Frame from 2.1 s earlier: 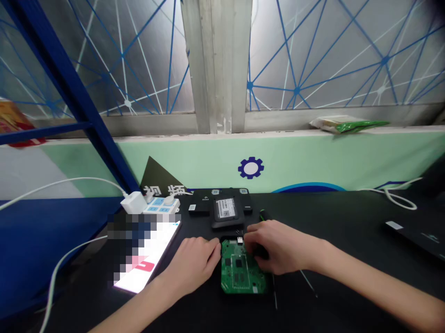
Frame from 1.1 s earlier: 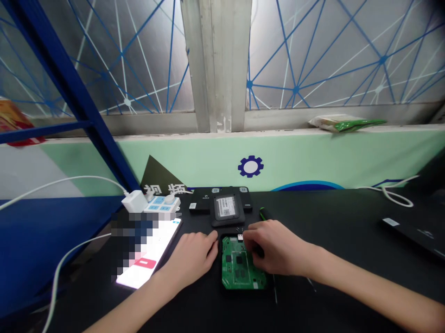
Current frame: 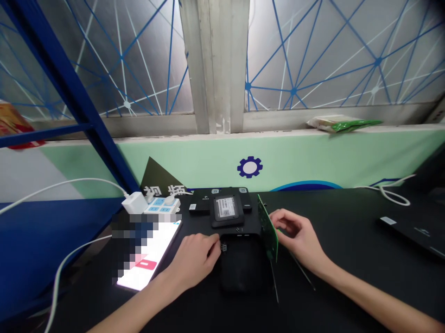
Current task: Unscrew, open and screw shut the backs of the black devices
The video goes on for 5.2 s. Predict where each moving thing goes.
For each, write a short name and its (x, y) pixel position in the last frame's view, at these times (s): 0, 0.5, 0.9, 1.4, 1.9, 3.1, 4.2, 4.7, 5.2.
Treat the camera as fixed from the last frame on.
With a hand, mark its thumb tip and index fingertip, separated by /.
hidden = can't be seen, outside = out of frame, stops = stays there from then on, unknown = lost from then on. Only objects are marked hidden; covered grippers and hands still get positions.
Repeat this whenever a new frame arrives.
green circuit board: (268, 228) (273, 222) (273, 225) (258, 243) (250, 258) (244, 263) stops
right hand: (267, 229)/(273, 230) (270, 225)/(275, 223) (269, 229)/(275, 227) (264, 241)/(266, 244) (264, 251)/(263, 252) (261, 251)/(259, 256) (262, 252)/(256, 255) (262, 242)/(256, 245) (252, 227)/(243, 206)

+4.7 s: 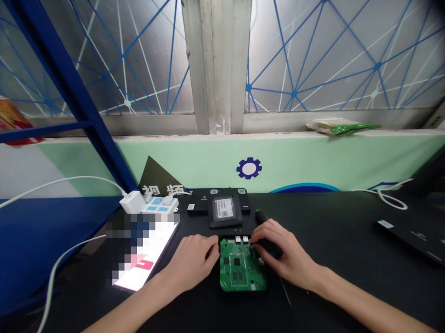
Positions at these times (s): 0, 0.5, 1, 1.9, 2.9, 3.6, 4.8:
black back cover with white label: (225, 210) (225, 210) (224, 211) (229, 208) (242, 261) stops
right hand: (260, 245)/(254, 248) (251, 230)/(241, 208) (223, 234)/(220, 199) (228, 230)/(225, 193) (246, 302)/(234, 236) (246, 312)/(233, 242) (247, 284)/(229, 263)

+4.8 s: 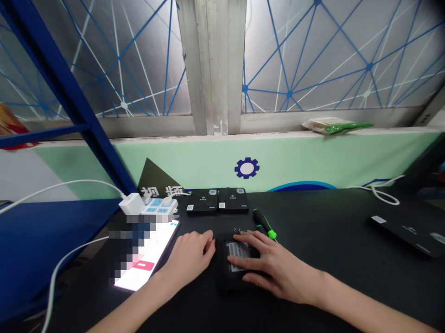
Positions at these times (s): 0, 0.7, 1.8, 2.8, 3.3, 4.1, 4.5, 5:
bright green and black screwdriver: (271, 233) (271, 233) (272, 232) (276, 217) (285, 209) (279, 215) stops
right hand: (246, 280)/(228, 261) (246, 282)/(227, 264) (273, 230)/(280, 230) (277, 213)/(275, 206) (289, 201)/(286, 204) (281, 207)/(278, 211) stops

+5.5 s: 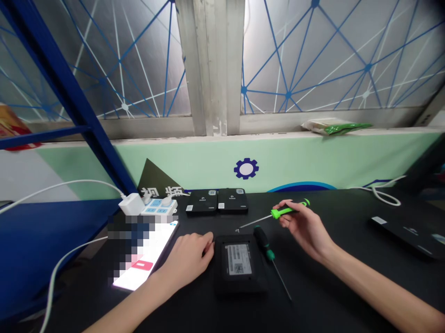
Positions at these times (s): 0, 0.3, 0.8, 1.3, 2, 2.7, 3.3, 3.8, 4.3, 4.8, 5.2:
bright green and black screwdriver: (280, 213) (273, 223) (274, 222) (273, 222) (270, 222) (267, 225) (276, 223) (281, 220) (292, 213) (289, 213) (282, 219)
left hand: (209, 244)/(204, 254) (210, 243)/(206, 253) (222, 255)/(228, 253) (222, 258)/(235, 253) (221, 255)/(212, 262) (228, 270)/(199, 272) (223, 265)/(205, 266) (224, 263)/(202, 268) (224, 263)/(203, 269) (225, 263)/(203, 269) (225, 255)/(204, 268)
right hand: (287, 203)/(284, 206) (276, 210)/(273, 216) (277, 211)/(275, 215) (278, 210)/(275, 216) (275, 214)/(272, 216) (274, 218)/(270, 219) (281, 212)/(279, 216) (286, 208)/(284, 213) (295, 200)/(295, 207) (292, 201)/(293, 209) (285, 207)/(285, 212)

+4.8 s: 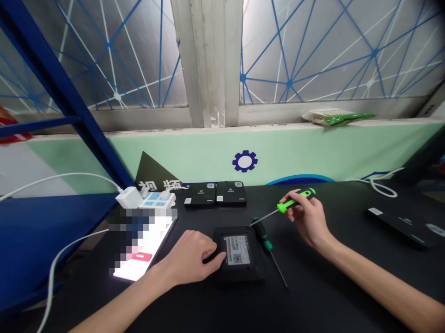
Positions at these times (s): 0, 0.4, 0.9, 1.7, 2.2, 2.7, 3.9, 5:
black back cover with white label: (238, 252) (238, 252) (234, 249) (226, 238) (226, 238) (226, 237) (229, 243) (228, 243)
black device case shell: (239, 278) (239, 278) (234, 276) (225, 261) (226, 260) (226, 260) (231, 267) (229, 268)
bright green and black screwdriver: (286, 204) (279, 211) (275, 218) (267, 221) (268, 222) (273, 220) (279, 211) (244, 193)
left hand: (222, 254)/(201, 260) (222, 247)/(202, 259) (220, 239)/(200, 254) (210, 227)/(200, 250) (214, 228)/(195, 247) (215, 231)/(195, 246) (221, 240)/(224, 221) (218, 236)/(222, 220)
right hand: (289, 193)/(290, 201) (282, 199)/(282, 204) (277, 205)/(276, 211) (273, 209)/(270, 212) (273, 211)/(271, 213) (278, 209)/(278, 213) (284, 202)/(282, 206) (236, 206)/(234, 207)

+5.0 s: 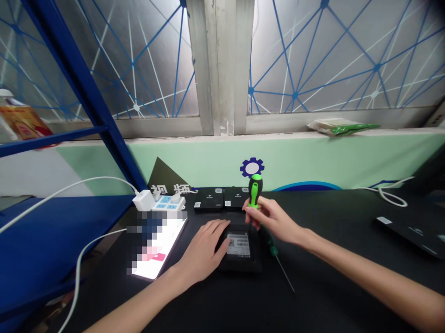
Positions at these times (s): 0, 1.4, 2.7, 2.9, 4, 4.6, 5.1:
bright green and black screwdriver: (254, 197) (256, 201) (256, 200) (256, 200) (253, 200) (257, 198) (268, 193)
left hand: (230, 238)/(233, 223) (230, 238)/(234, 223) (230, 238)/(234, 222) (231, 238)/(234, 223) (230, 238)/(235, 222) (230, 238)/(234, 223) (225, 231)/(216, 235)
right hand: (247, 209)/(246, 210) (252, 223)/(253, 224) (254, 223)/(250, 223) (254, 224)/(250, 224) (251, 223)/(251, 222) (253, 223)/(254, 222) (257, 216)/(256, 217)

